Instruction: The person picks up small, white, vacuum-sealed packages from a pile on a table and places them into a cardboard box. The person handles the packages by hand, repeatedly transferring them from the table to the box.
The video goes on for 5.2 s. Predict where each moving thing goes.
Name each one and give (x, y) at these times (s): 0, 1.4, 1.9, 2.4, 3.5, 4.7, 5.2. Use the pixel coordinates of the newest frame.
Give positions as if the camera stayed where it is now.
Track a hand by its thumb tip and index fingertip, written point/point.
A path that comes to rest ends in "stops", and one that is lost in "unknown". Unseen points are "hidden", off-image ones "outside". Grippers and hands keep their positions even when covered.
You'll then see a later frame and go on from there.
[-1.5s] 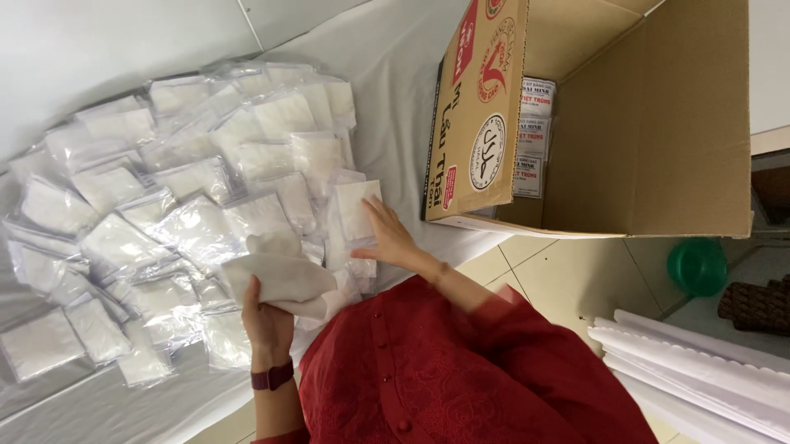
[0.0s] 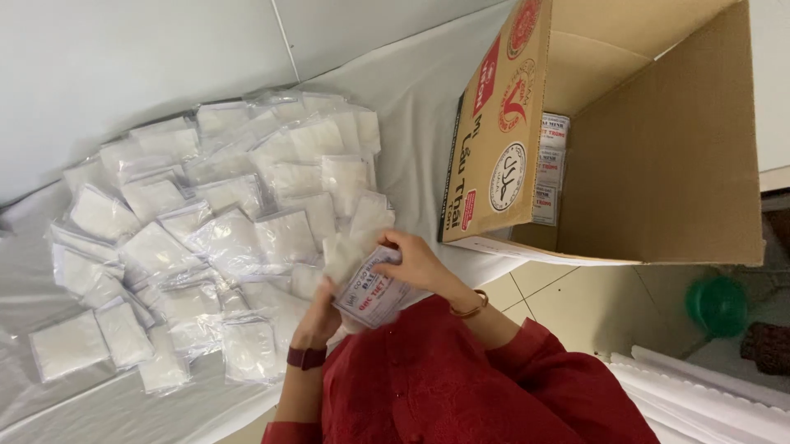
white wiping cloth: (343, 261) (303, 273) (237, 295) (237, 305) (337, 235) (359, 280) (332, 295)
sealed white gauze packet: (373, 289) (535, 214) stops
sealed white gauze packet: hidden hidden (344, 291) (320, 317) hidden (398, 295) outside
left hand: (326, 271)/(350, 259) (310, 286)/(301, 279) (229, 298)/(226, 290) (225, 308)/(224, 298) (368, 253)/(353, 224) (386, 306)/(378, 297) (338, 306)/(331, 297)
right hand: (376, 276)/(375, 257) (543, 197)/(534, 183) (473, 336)/(459, 331) (339, 315)/(316, 319) (368, 245)/(348, 242) (394, 285)/(388, 249) (754, 189)/(760, 183)

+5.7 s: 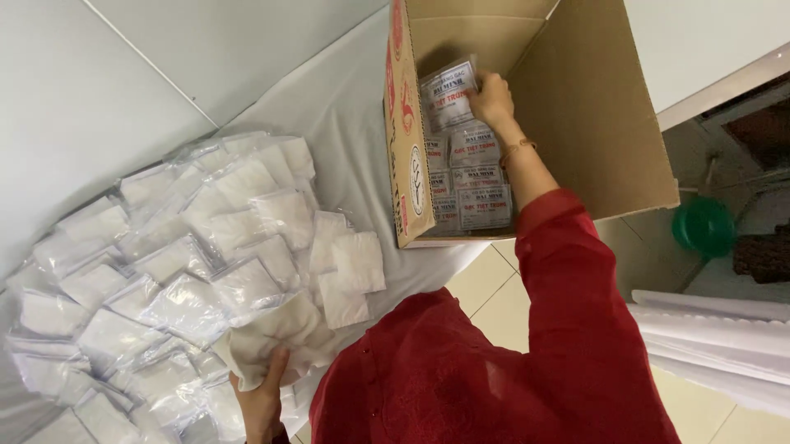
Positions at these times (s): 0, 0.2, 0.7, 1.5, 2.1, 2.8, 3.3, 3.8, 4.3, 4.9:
white wiping cloth: (274, 339) (262, 348) (250, 345) (327, 279) (306, 286) (308, 310) (291, 309) (272, 314) (233, 335) (231, 344)
sealed white gauze packet: (449, 96) (450, 134) (450, 134) (450, 134) (450, 134) (450, 134) (450, 134) hidden hidden hidden
sealed white gauze packet: (358, 261) (358, 261) (358, 261) (351, 282) (331, 267) (361, 305) (590, 136) (475, 109) (463, 135) (463, 135)
left hand: (283, 352)/(266, 337) (270, 358)/(253, 347) (255, 350)/(242, 342) (338, 308)/(320, 295) (326, 309)/(318, 280) (348, 331)/(342, 313) (301, 317)/(294, 314) (277, 322)/(269, 312) (221, 343)/(214, 331) (217, 354)/(230, 336)
right hand: (468, 92)/(472, 79) (453, 96)/(466, 78) (490, 355)/(457, 356) (350, 282)/(334, 275) (340, 270)/(322, 270) (352, 267)/(353, 261) (609, 152)/(611, 146) (508, 87)/(524, 63) (457, 372)/(432, 373) (347, 290)/(334, 274)

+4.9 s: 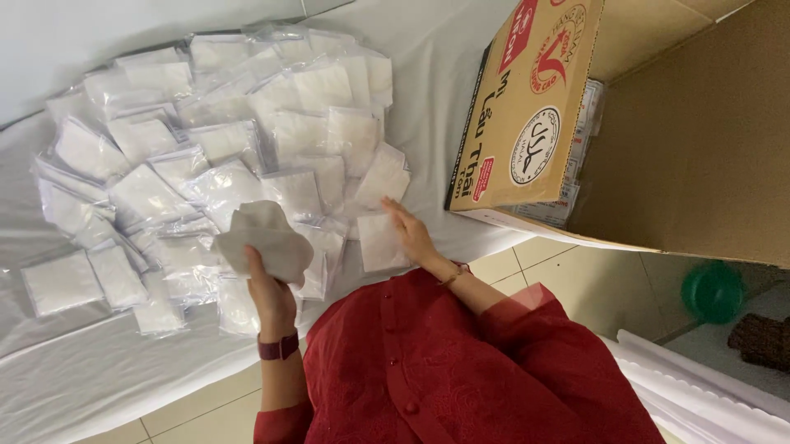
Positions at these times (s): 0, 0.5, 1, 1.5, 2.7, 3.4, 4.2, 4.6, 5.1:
white wiping cloth: (264, 242) (290, 230) (332, 206) (344, 227) (295, 230) (282, 228) (365, 162) (345, 219) (383, 250)
sealed white gauze packet: (381, 242) (387, 241) (372, 238) (398, 261) (610, 81) stops
sealed white gauze packet: (383, 176) (383, 176) (383, 176) (383, 176) (383, 176) (386, 180) (385, 228) (387, 235) (417, 246)
left hand: (250, 247)/(263, 234) (276, 235)/(292, 221) (357, 207)/(350, 183) (383, 259)/(378, 234) (298, 238)/(282, 221) (271, 234)/(268, 221) (359, 183)/(355, 163) (359, 239)/(366, 222) (398, 245)/(383, 204)
right hand: (384, 227)/(376, 207) (391, 256)/(372, 244) (384, 224)/(358, 219) (407, 242)/(407, 228) (660, 78)/(666, 55) (376, 206)/(380, 162) (405, 210)/(377, 209) (396, 229)/(403, 210) (412, 222)/(423, 213)

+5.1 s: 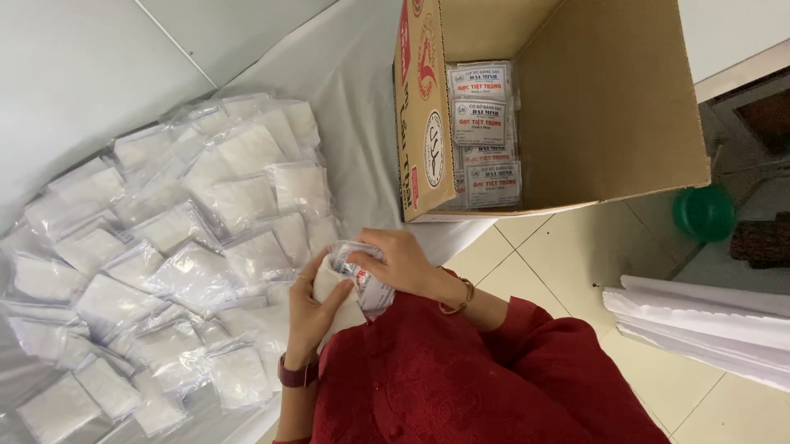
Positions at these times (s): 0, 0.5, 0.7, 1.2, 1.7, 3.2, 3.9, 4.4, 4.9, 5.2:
white wiping cloth: (336, 294) (300, 295) (292, 295) (267, 303) (197, 348) (255, 270) (263, 277) (339, 298) (288, 290) (272, 295)
sealed white gauze packet: (367, 279) (608, 145) (531, 117) (474, 118) (474, 118) (474, 118) (474, 118) (474, 118) (474, 118) hidden
sealed white gauze packet: hidden hidden hidden hidden (287, 301) (311, 282) (341, 271) (372, 274) (554, 115) (471, 107)
left hand: (348, 284)/(324, 249) (294, 291)/(288, 279) (280, 288)/(271, 276) (228, 308)/(239, 291) (167, 373)/(170, 354) (270, 269)/(252, 246) (280, 298)/(277, 279) (342, 299)/(343, 292) (288, 293)/(284, 283) (272, 298)/(266, 290)
right hand: (350, 260)/(359, 248) (632, 135)/(641, 132) (560, 99)/(569, 91) (512, 105)/(510, 94) (313, 304)/(296, 287) (318, 266)/(303, 271) (342, 252)/(343, 244) (378, 248)/(374, 248) (600, 89)/(598, 85) (489, 81)/(496, 73)

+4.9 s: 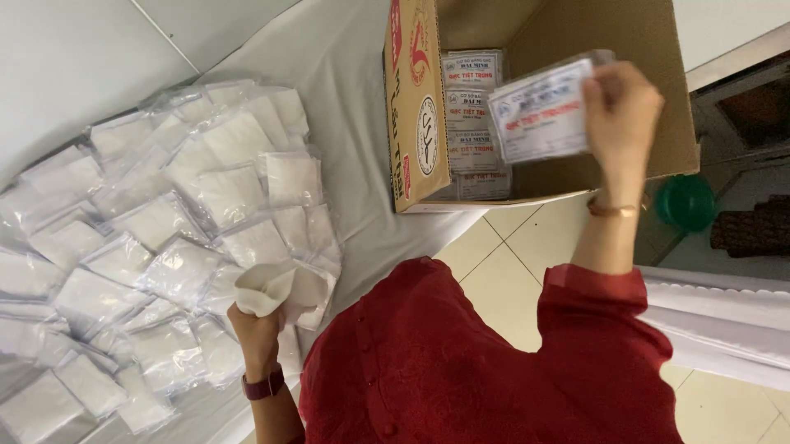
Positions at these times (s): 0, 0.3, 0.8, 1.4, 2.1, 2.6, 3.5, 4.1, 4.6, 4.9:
white wiping cloth: (279, 290) (263, 295) (206, 317) (197, 338) (255, 252) (291, 268) (323, 283) (267, 293) (243, 299) (225, 310)
sealed white gauze packet: (547, 112) (464, 103) (469, 114) (469, 114) (469, 114) (469, 114) (469, 114) (469, 114) hidden hidden
sealed white gauze packet: (320, 294) (320, 294) (320, 294) (325, 284) (310, 269) (323, 281) (314, 243) (606, 116) (470, 114) (470, 114)
left hand: (280, 293)/(275, 283) (263, 299)/(257, 290) (180, 335)/(175, 321) (177, 354)/(180, 336) (271, 254)/(256, 230) (313, 281)/(302, 261) (329, 288)/(320, 272) (268, 293)/(257, 279) (232, 304)/(228, 292) (213, 311)/(199, 299)
right hand: (593, 86)/(591, 82) (482, 76)/(489, 68) (395, 313)/(376, 307) (325, 272)/(311, 262) (317, 259)/(301, 253) (317, 256)/(308, 229) (332, 255)/(328, 245) (609, 129)/(626, 111) (488, 135)/(505, 108) (388, 289)/(373, 280)

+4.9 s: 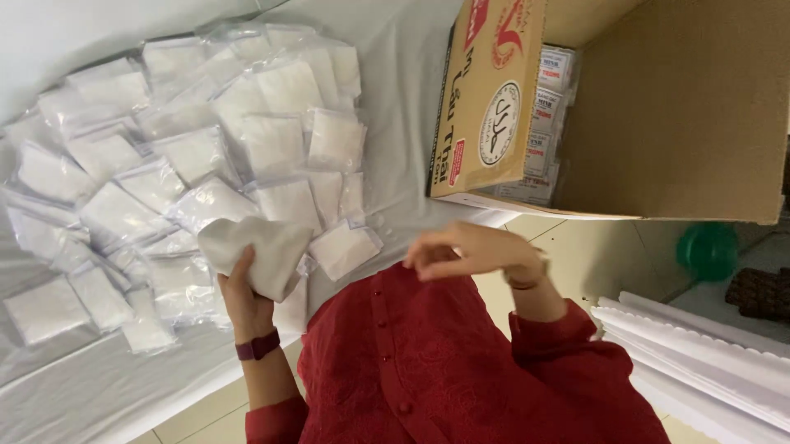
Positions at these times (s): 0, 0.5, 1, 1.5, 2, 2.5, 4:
white wiping cloth: (257, 252) (230, 263) (341, 208) (357, 227) (315, 218) (330, 242) (227, 261)
sealed white gauze packet: (344, 249) (335, 246) (345, 216) (357, 179) (359, 214) (412, 229) hidden
left hand: (247, 251)/(234, 236) (209, 272)/(213, 255) (348, 228)/(337, 194) (352, 247)/(354, 221) (354, 239)/(348, 222) (343, 266)/(342, 249) (227, 263)/(216, 247)
right hand: (426, 269)/(412, 257) (353, 246)/(336, 236) (355, 210)/(333, 203) (385, 173)/(354, 177) (357, 204)/(365, 178) (434, 224)/(437, 210) (317, 236)/(290, 199)

